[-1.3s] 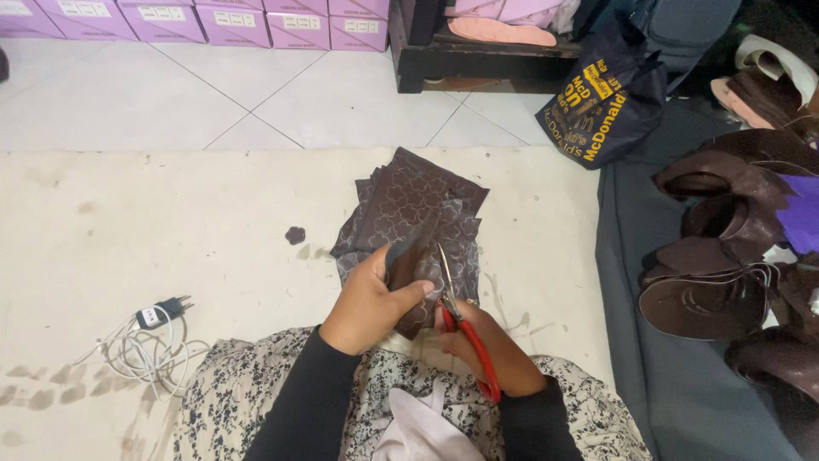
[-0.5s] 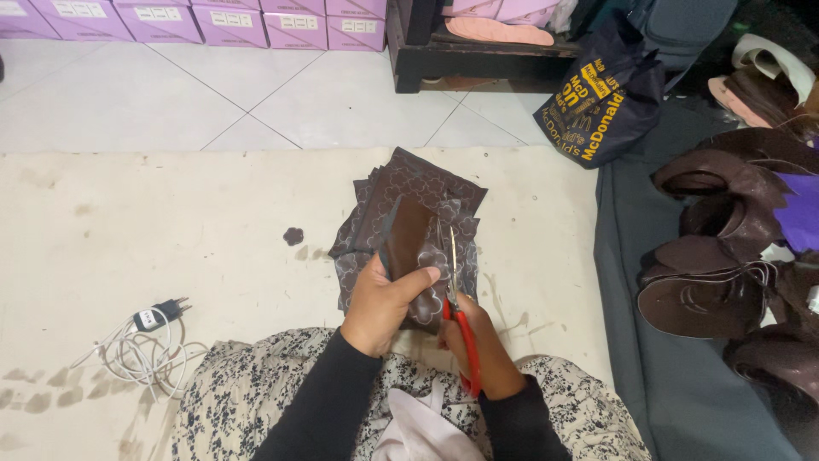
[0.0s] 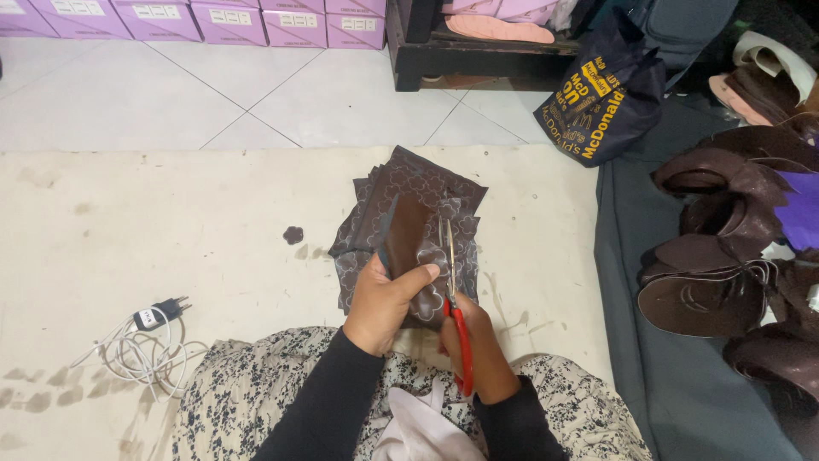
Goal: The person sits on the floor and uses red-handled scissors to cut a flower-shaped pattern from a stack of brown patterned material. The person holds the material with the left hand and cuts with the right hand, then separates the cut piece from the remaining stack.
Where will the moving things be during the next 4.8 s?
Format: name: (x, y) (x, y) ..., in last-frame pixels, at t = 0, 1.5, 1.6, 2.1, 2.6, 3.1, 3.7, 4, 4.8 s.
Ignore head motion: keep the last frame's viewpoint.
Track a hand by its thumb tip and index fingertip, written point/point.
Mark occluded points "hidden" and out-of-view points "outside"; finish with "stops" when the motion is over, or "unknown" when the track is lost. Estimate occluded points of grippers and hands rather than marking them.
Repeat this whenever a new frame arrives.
red-handled scissors: (454, 303) (488, 291) (499, 264) (514, 225) (491, 256) (451, 295) stops
brown leather piece with flower outlines: (411, 246) (405, 243) (422, 254) (418, 221) (401, 216) (388, 213) (413, 222) stops
left hand: (432, 269)/(426, 249) (413, 268)/(415, 240) (423, 289)/(433, 249) (409, 259)/(435, 272) (406, 237)/(419, 247) (404, 239)/(407, 234) (424, 250)/(428, 252) (426, 252)/(431, 256) (422, 251)/(425, 244)
right hand: (448, 321)/(440, 321) (465, 286)/(457, 301) (466, 264)/(458, 258) (466, 224)/(474, 204) (453, 255)/(461, 257) (429, 301)/(433, 316) (437, 298)/(430, 307) (437, 296)/(429, 309) (441, 300)/(437, 316)

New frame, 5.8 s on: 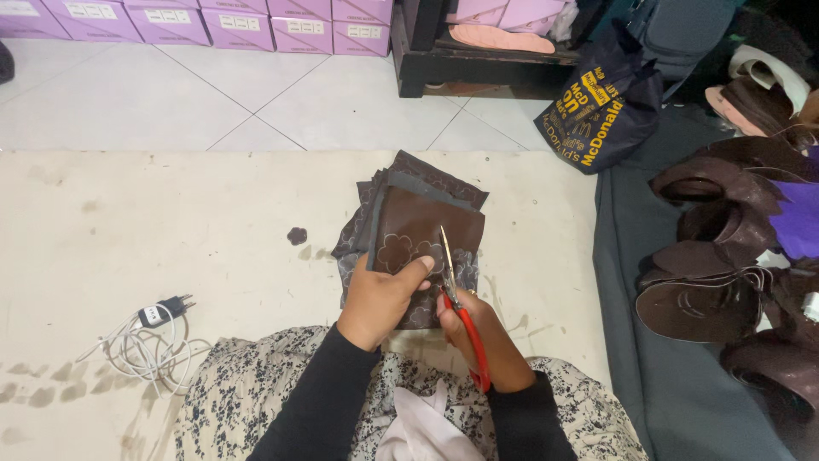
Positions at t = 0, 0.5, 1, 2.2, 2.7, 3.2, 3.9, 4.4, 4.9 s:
brown leather piece with flower outlines: (421, 230) (423, 227) (421, 228) (422, 237) (420, 240) (436, 230) (446, 237) stops
right hand: (443, 311)/(442, 319) (445, 302)/(439, 316) (442, 292)/(443, 318) (439, 309)/(444, 316) (441, 313)/(451, 328) (434, 304)/(446, 320) (439, 301)/(451, 340) (443, 306)/(461, 344) (442, 304)/(454, 339)

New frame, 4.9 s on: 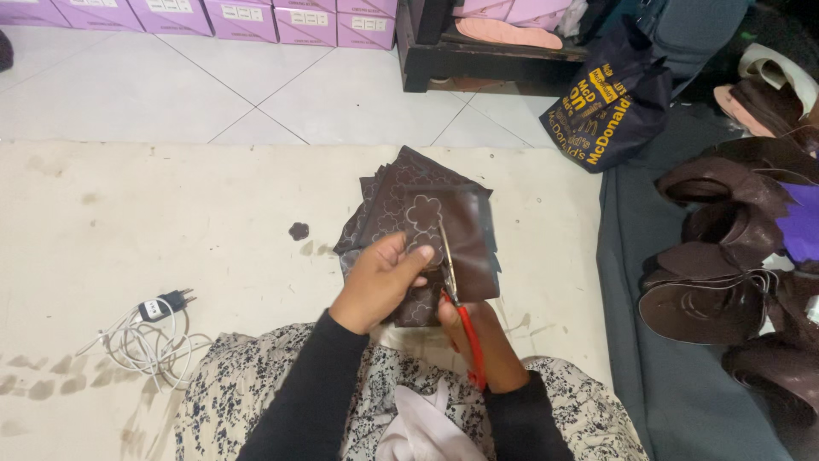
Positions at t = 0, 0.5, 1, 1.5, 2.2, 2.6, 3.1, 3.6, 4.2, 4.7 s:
left hand: (423, 251)/(431, 250) (426, 254)/(436, 257) (425, 259)/(439, 262) (420, 263)/(431, 263) (416, 262)/(431, 255) (412, 264)/(426, 260) (411, 267)/(425, 263) (420, 264)/(412, 279) (425, 265)/(437, 274) (422, 264)/(434, 273)
right hand: (444, 303)/(456, 338) (439, 304)/(451, 340) (439, 308)/(436, 330) (443, 307)/(423, 331) (441, 312)/(429, 332) (436, 312)/(426, 322) (432, 315)/(430, 323) (438, 315)/(436, 325) (466, 310)/(436, 342) (444, 320)/(433, 325)

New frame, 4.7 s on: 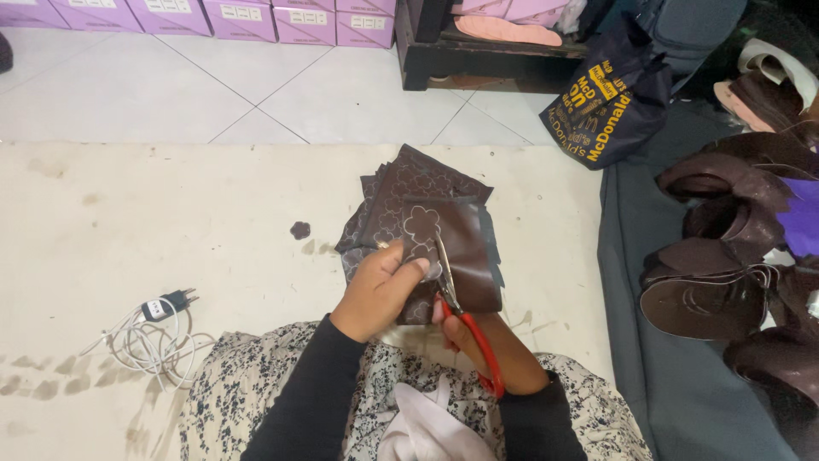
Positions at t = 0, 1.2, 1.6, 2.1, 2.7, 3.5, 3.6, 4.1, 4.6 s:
left hand: (424, 262)/(435, 271) (438, 265)/(443, 277) (434, 269)/(437, 248) (435, 275)/(444, 257) (436, 274)/(444, 257) (448, 263)/(444, 262) (448, 261)/(444, 258) (438, 260)/(442, 258) (430, 263)/(434, 261)
right hand: (447, 317)/(435, 323) (456, 315)/(440, 317) (465, 317)/(439, 337) (476, 322)/(436, 337) (455, 324)/(434, 330) (450, 316)/(444, 308) (448, 315)/(446, 310) (449, 317)/(450, 318) (447, 321)/(449, 324)

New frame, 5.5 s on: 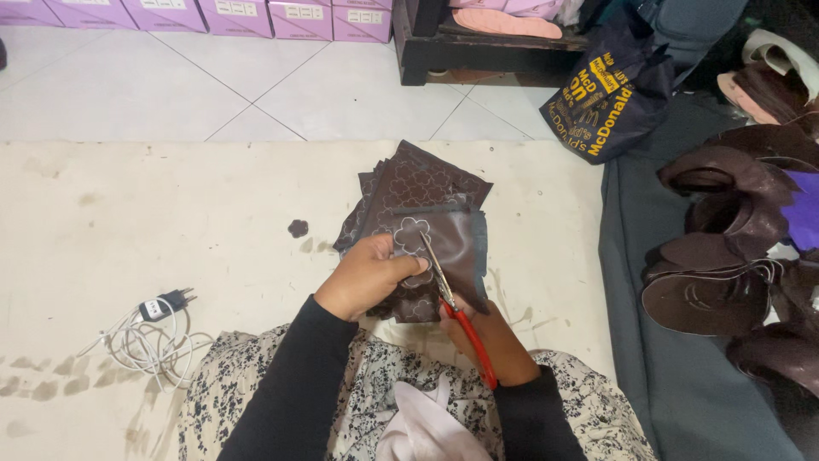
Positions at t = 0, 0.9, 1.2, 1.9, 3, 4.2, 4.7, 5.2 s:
red-handled scissors: (454, 309) (444, 250) (448, 257) (451, 272) (430, 291) (448, 290) (463, 280) (460, 287)
brown leather piece with flower outlines: (442, 254) (447, 197) (449, 206) (450, 219) (440, 234) (454, 242) (472, 231) (461, 244)
left hand: (422, 262)/(424, 261) (423, 199)/(429, 198) (427, 207)/(431, 209) (426, 220)/(430, 221) (404, 228)/(401, 247) (421, 239)/(419, 253) (437, 243)/(444, 244) (436, 244)/(447, 243)
right hand: (444, 322)/(445, 323) (432, 260)/(427, 268) (435, 269)/(430, 275) (437, 285)/(434, 289) (427, 287)/(408, 312) (435, 289)/(440, 315) (453, 278)/(448, 305) (446, 285)/(442, 307)

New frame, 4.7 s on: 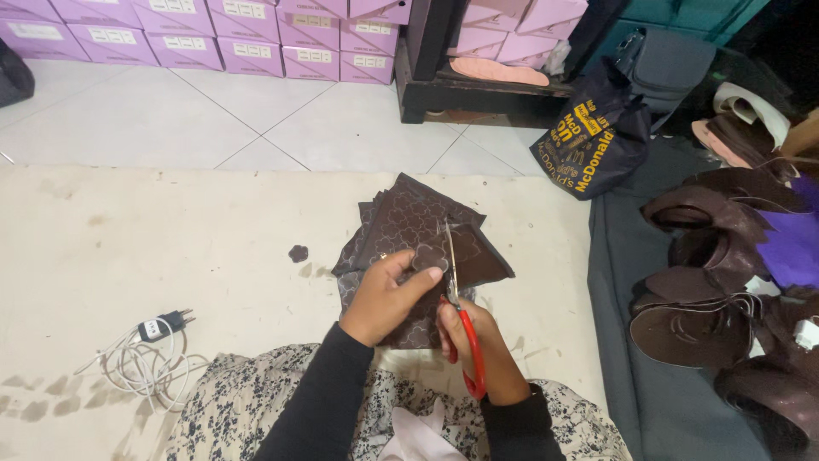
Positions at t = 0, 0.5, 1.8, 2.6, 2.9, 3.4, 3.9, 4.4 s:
brown leather piece with flower outlines: (466, 259) (456, 271) (456, 281) (467, 265) (466, 262) (461, 266) (463, 264) (460, 272)
left hand: (433, 269)/(439, 271) (431, 270)/(442, 269) (433, 277)/(429, 288) (436, 270)/(441, 286) (434, 268)/(432, 286) stops
right hand: (448, 303)/(443, 330) (441, 310)/(437, 332) (442, 325)/(436, 339) (449, 310)/(444, 331) (445, 307)/(445, 331) (437, 314)/(432, 326) (439, 310)/(437, 330) (444, 317)/(445, 338)

